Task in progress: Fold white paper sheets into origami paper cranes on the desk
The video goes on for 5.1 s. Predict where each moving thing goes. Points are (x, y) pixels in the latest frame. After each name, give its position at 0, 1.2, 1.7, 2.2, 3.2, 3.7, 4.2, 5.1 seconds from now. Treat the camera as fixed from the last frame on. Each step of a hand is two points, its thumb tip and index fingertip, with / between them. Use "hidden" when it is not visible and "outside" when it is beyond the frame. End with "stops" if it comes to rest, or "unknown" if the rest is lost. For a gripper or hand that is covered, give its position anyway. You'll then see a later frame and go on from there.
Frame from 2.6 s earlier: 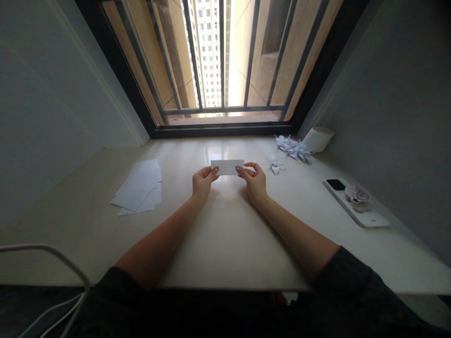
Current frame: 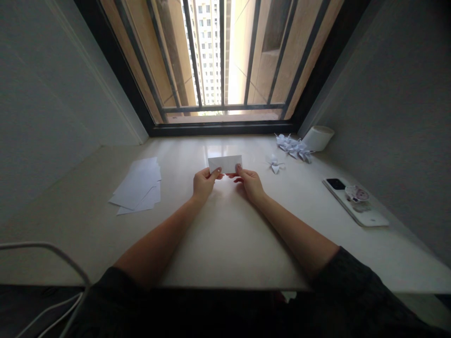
left hand: (222, 168)/(222, 172) (221, 169)/(222, 175) (225, 171)/(225, 174) (223, 168)/(228, 175) (223, 169)/(225, 177) (223, 170)/(227, 174) (218, 166)/(217, 173) (213, 163)/(213, 168)
right hand: (240, 165)/(230, 175) (228, 175)/(228, 180) (237, 168)/(235, 173) (240, 165)/(239, 172) (230, 174)/(234, 166) unknown

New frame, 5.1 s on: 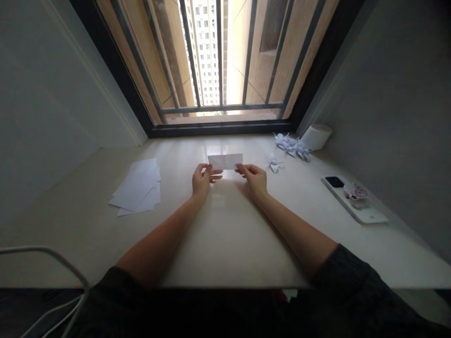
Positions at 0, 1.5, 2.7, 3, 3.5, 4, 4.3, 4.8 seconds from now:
left hand: (212, 163)/(212, 168) (219, 167)/(217, 167) (222, 169)/(221, 170) (223, 170)/(221, 171) (221, 168)/(220, 171) (225, 171)/(225, 172) stops
right hand: (239, 165)/(239, 170) (239, 167)/(250, 171) (229, 172)/(232, 177) stops

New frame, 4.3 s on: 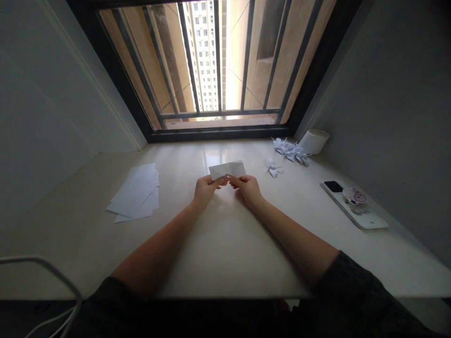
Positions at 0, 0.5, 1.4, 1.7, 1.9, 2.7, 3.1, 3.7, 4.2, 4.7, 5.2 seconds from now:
left hand: (225, 178)/(225, 178) (224, 176)/(224, 178) (223, 176)/(222, 175) (222, 176)/(222, 178) (224, 177)/(224, 179) (217, 171)/(223, 180) (223, 175)/(227, 180) (222, 173)/(230, 182) stops
right hand: (228, 177)/(232, 184) (229, 176)/(232, 181) (232, 174)/(230, 176) (227, 179)/(229, 183) (228, 179)/(230, 186) (228, 178)/(230, 184) (236, 172)/(235, 178) (239, 169)/(239, 178) (239, 170)/(243, 166) (231, 176)/(239, 163) (231, 177)/(235, 167)

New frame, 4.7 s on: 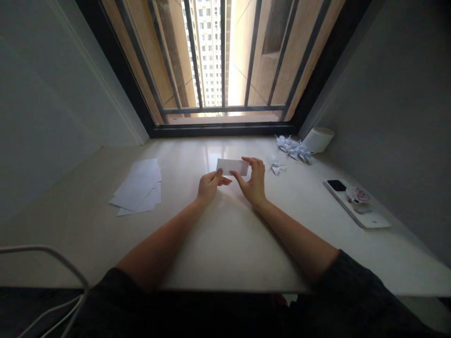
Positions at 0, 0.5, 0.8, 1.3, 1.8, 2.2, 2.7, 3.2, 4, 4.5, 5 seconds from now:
left hand: (222, 168)/(229, 180) (221, 168)/(227, 180) (219, 167)/(222, 181) (219, 167)/(223, 179) (218, 168)/(226, 172) (223, 170)/(221, 180) (215, 166)/(216, 174) (215, 166)/(222, 172) (215, 166)/(213, 167) (220, 168)/(216, 169) (222, 168)/(220, 171)
right hand: (234, 172)/(242, 160) (233, 173)/(237, 164) (231, 174)/(236, 170) (230, 175)/(236, 174) (237, 169)/(236, 180) (251, 162)/(247, 173) (233, 174)/(236, 165) (245, 165)/(243, 161) (238, 170)/(241, 161) (239, 170)/(238, 161) (237, 171)/(237, 161)

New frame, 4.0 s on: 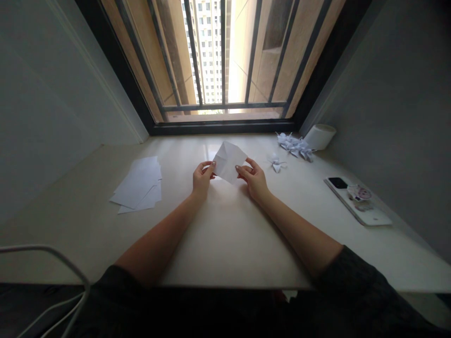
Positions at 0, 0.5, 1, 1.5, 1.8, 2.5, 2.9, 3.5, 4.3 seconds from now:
creased white paper square: (229, 162) (229, 164) (228, 166) (227, 165) (228, 163) (226, 166) (228, 172) (232, 170) (228, 172)
left hand: (215, 163)/(213, 164) (220, 165)/(216, 167) (222, 166)/(220, 168) (219, 165)/(218, 167) (221, 167)/(215, 156) (223, 169)/(216, 157) (223, 169)/(219, 162) (228, 173)/(226, 167) (222, 169)/(222, 170)
right hand: (238, 167)/(241, 159) (239, 167)/(238, 159) (237, 168)/(237, 158) (234, 171)/(238, 158) (238, 167)/(241, 157) (235, 169)/(237, 157) (232, 174)/(235, 159) (234, 170)/(239, 159) (230, 173)/(232, 162)

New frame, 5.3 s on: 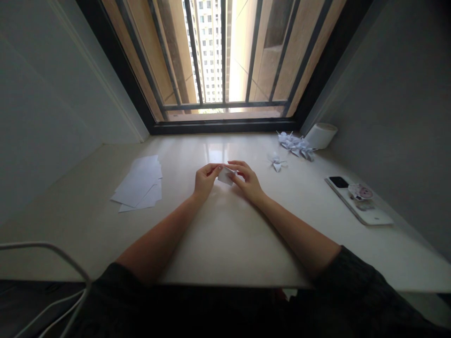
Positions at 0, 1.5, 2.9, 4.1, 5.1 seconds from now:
creased white paper square: (226, 175) (234, 174) (234, 170) (230, 170) (234, 169)
left hand: (222, 166)/(224, 167) (229, 172)/(230, 167) (226, 171)/(226, 172) (226, 168)/(227, 170) (227, 171)/(228, 177)
right hand: (230, 174)/(226, 166) (236, 168)/(236, 162) (228, 175)/(232, 175) (232, 171)/(233, 161) (231, 173)/(234, 160)

